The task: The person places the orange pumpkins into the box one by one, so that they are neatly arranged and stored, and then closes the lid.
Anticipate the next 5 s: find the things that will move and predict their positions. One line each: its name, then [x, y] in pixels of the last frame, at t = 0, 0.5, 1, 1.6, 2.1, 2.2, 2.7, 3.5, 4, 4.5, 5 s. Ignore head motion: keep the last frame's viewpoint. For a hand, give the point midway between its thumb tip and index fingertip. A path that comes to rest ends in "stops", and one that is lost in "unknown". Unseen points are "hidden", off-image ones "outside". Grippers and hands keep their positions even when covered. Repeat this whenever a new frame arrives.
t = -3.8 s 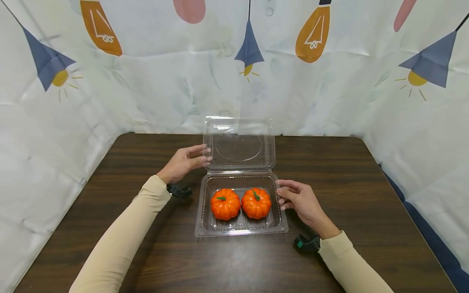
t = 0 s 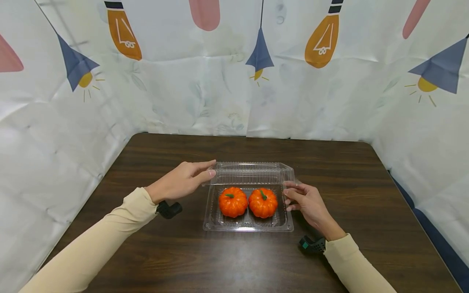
left hand: [207, 168] [207, 174] [206, 183] [206, 191] [207, 197] [207, 198] [208, 202] [208, 205] [209, 203] [204, 198] [199, 213]
right hand: [278, 189] [278, 190] [278, 187] [279, 187] [283, 188] [283, 190] [285, 197] [283, 220] [282, 225] stops

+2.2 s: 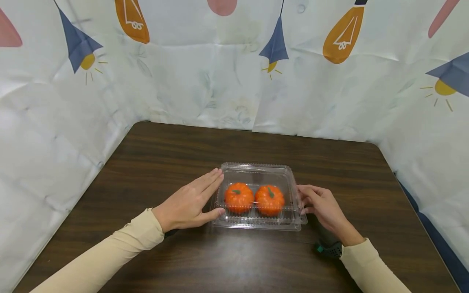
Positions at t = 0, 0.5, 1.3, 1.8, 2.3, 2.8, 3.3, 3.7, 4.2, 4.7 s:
left hand: [216, 194] [216, 198] [216, 201] [216, 200] [213, 195] [206, 209] [205, 216] [207, 221] [208, 224] unknown
right hand: [292, 188] [294, 196] [291, 219] [291, 225] [290, 226] [290, 226] [290, 227] stops

